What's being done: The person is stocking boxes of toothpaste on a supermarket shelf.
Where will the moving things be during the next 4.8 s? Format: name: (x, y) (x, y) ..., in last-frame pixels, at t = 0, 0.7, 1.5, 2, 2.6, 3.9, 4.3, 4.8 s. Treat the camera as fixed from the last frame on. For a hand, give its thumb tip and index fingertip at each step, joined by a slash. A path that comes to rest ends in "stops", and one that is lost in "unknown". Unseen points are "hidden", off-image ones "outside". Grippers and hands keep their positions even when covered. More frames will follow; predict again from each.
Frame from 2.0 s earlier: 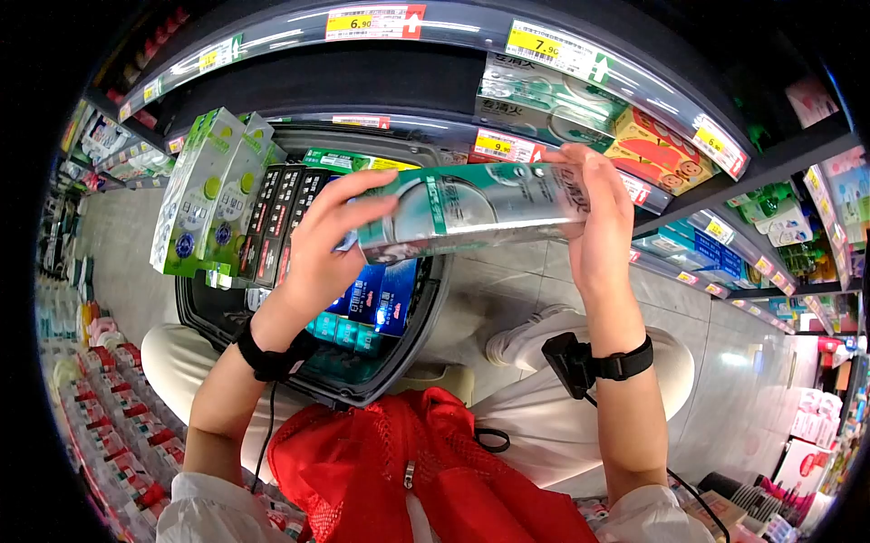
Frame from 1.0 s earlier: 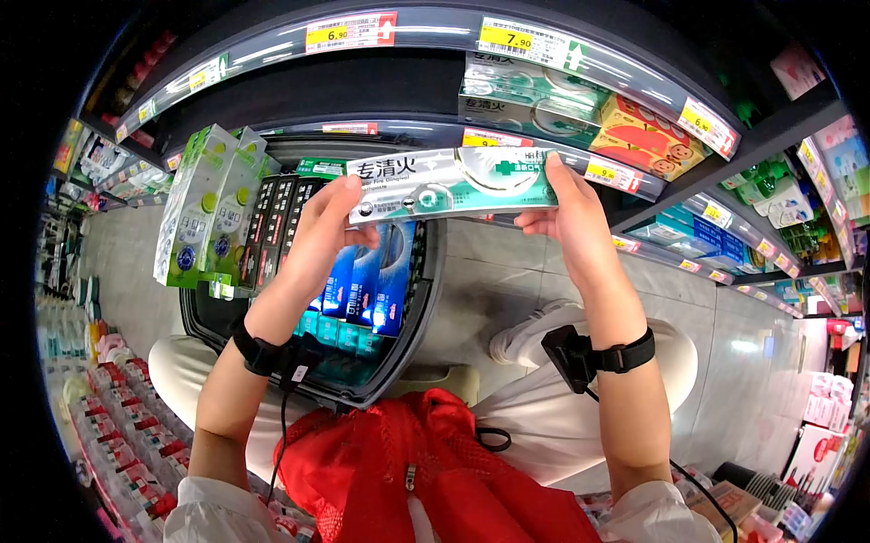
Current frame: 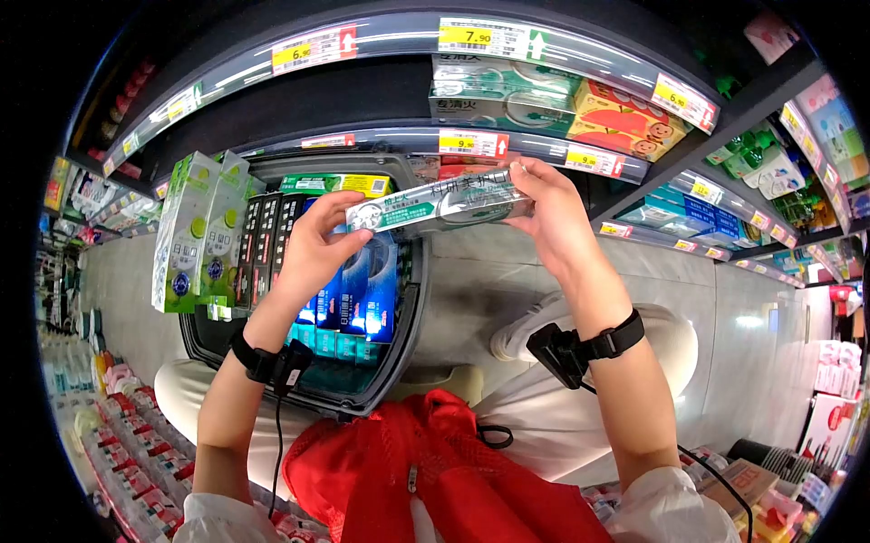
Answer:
silver and teal toothpaste box: (438, 204) (485, 83) (502, 81) stops
left hand: (367, 232)/(363, 191) (412, 84)/(404, 57) (473, 82)/(426, 52) (473, 82)/(426, 54) (458, 96)/(439, 74) (370, 165)/(375, 113) (258, 258)/(256, 220) (280, 269)/(270, 221)
right hand: (515, 162)/(498, 162) (593, 136)/(567, 127) (589, 131)/(562, 126) (586, 126)/(563, 122) (595, 119)/(603, 77) (575, 128)/(595, 81) (558, 137)/(598, 95) (373, 257)/(369, 191)

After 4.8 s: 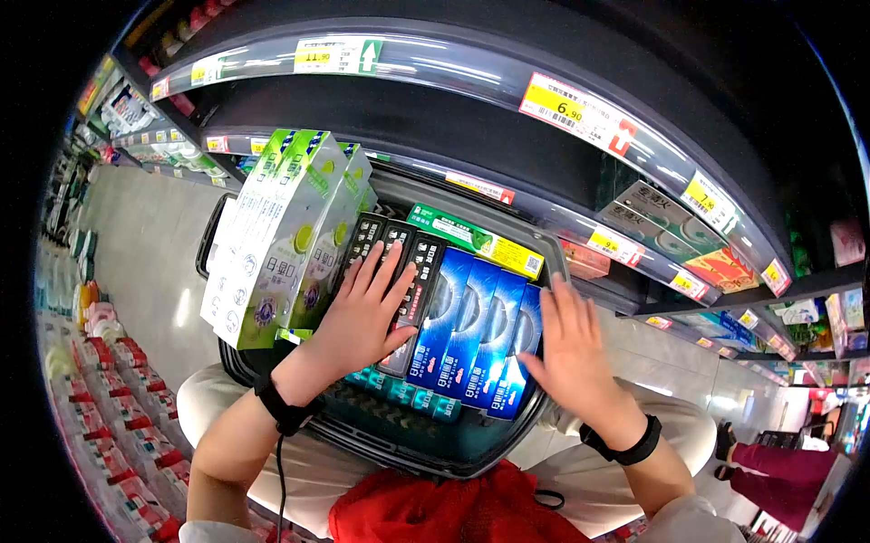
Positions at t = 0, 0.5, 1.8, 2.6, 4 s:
lime green and white toothpaste box: (287, 242) (287, 242) (287, 242) (288, 239) (508, 303)
left hand: (412, 326)/(411, 265) (395, 334)/(405, 278) (390, 347)/(402, 288) (283, 234)/(256, 200) (392, 295)/(432, 313)
right hand: (531, 346)/(554, 285) (543, 324)/(580, 296) (570, 305)/(581, 292) (566, 310)/(584, 278) (646, 273)/(611, 239)

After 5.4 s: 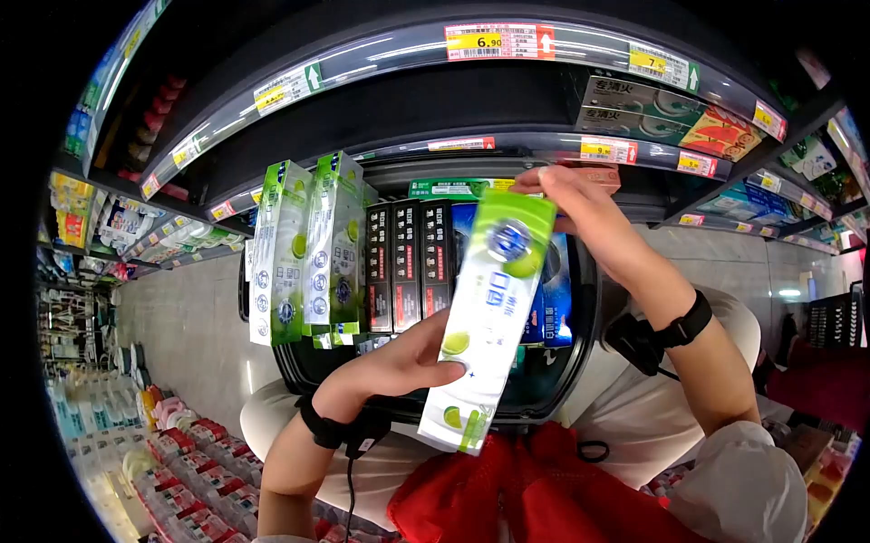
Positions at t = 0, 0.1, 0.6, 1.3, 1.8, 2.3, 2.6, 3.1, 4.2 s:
lime green and white toothpaste box: (489, 320) (451, 295) (380, 263) (443, 246) (439, 249) (438, 251) (438, 251) (439, 251) (448, 253)
left hand: (469, 370)/(487, 318) (461, 365)/(472, 310) (412, 291)/(397, 250) (380, 293)/(301, 220) (384, 301)/(302, 225) (384, 302)/(302, 224) (383, 299)/(304, 223) (383, 297)/(304, 224) (326, 263)/(355, 246)
right hand: (534, 177)/(514, 187) (547, 160)/(520, 176) (487, 273)/(476, 234) (569, 173)/(542, 180) unknown

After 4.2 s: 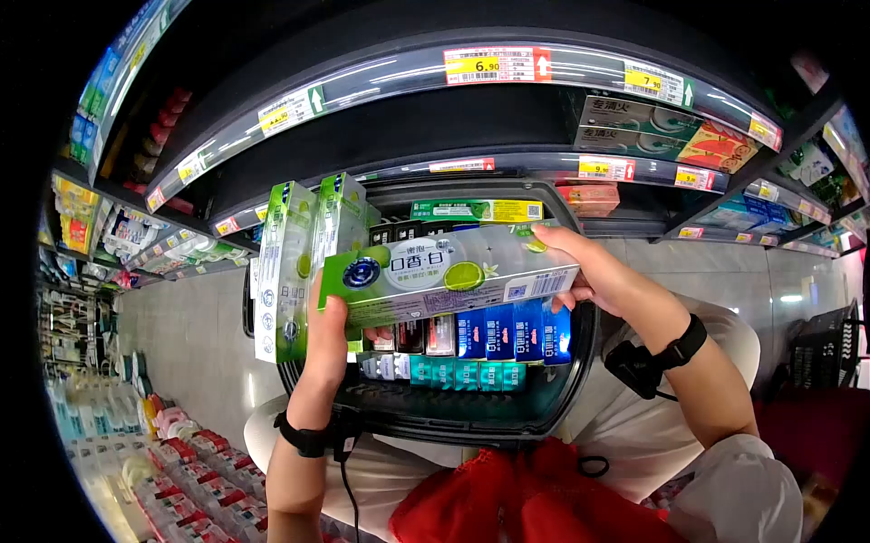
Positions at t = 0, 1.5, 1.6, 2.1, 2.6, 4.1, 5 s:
lime green and white toothpaste box: (449, 276) (465, 280) (463, 277) (473, 282) (474, 288) (469, 285) (486, 141)
left hand: (331, 285)/(358, 268) (393, 299)/(368, 259) (393, 300)/(364, 253) (421, 325)/(381, 266) (412, 306)/(388, 270) (410, 299)/(381, 280) (438, 171)/(436, 131)
right hand: (540, 222)/(530, 274) (553, 237)/(542, 240) (548, 236)/(540, 235) (548, 218)/(538, 221) (555, 223)/(540, 228) (549, 225)/(538, 227) (583, 220)/(589, 192)

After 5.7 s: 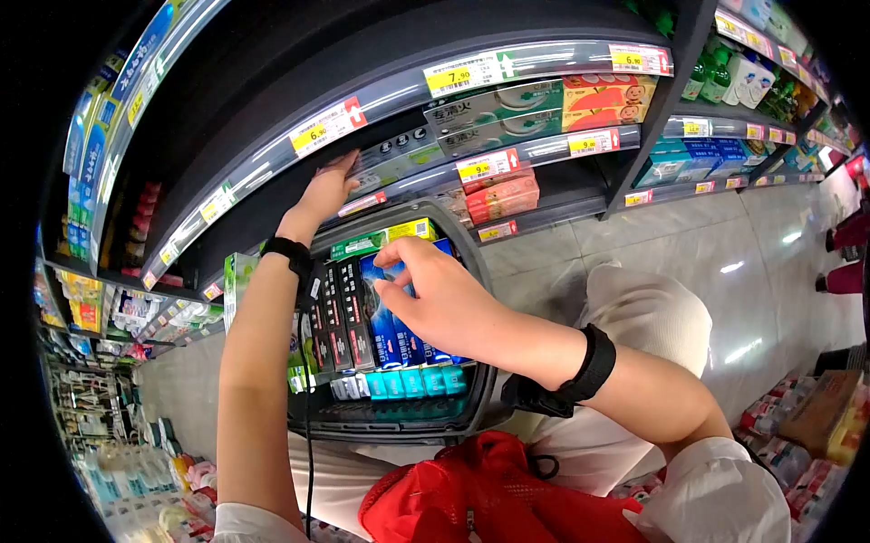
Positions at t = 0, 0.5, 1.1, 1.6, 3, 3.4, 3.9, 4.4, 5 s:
lime green and white toothpaste box: (238, 282) (241, 318) (214, 308) (319, 332) (296, 302) (296, 319) (320, 309) (327, 351) (292, 300)
left hand: (354, 179)/(356, 147) (273, 268)/(259, 239) (208, 304)/(188, 286) (323, 318)/(334, 294) (242, 314)/(265, 289) (274, 343)/(270, 320) (341, 386)/(334, 378) (296, 324)/(279, 301) (269, 318)/(271, 296)
right hand: (382, 282)/(387, 258) (391, 283)/(395, 265) (380, 296)/(385, 281) (357, 247)/(371, 255) (397, 224)/(379, 219) (394, 206)/(384, 205) (364, 274)/(360, 270) (347, 360)/(332, 309) (372, 214)/(349, 228)

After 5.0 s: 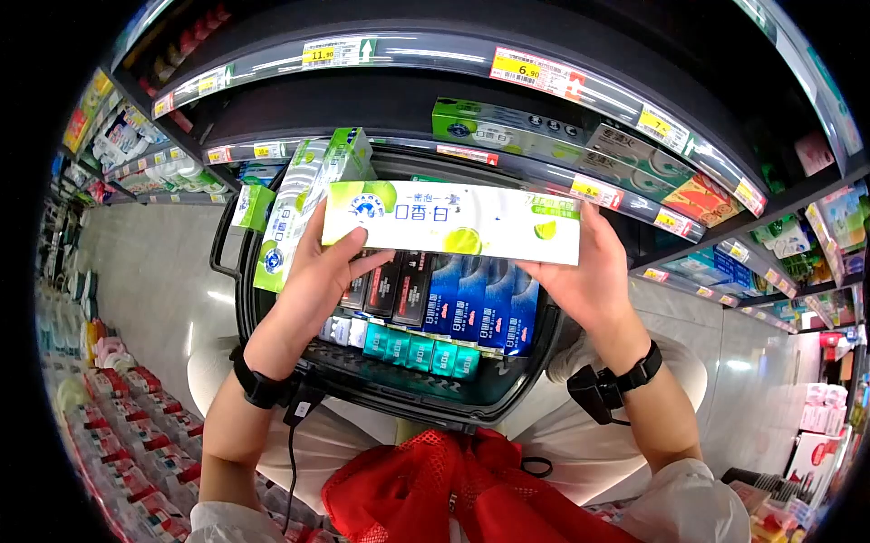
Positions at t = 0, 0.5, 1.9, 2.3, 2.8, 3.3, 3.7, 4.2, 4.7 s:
lime green and white toothpaste box: (451, 221) (463, 239) (463, 242) (464, 267) (480, 329) (533, 132) (518, 111) (527, 114) (529, 113)
left hand: (360, 221)/(353, 193) (402, 274)/(354, 194) (373, 259)/(350, 198) (343, 237)/(369, 229) (452, 353)/(454, 299) (501, 145)/(518, 113) (495, 130)/(503, 98) (511, 138)/(524, 103) (508, 140)/(522, 90)
right hand: (589, 195)/(535, 184) (592, 193)/(551, 184) (590, 195)/(550, 194) (584, 210)/(547, 219) (541, 272)/(524, 266) (681, 213)/(655, 186) (722, 236)/(692, 207) (701, 225)/(671, 202) (537, 183)/(552, 146)

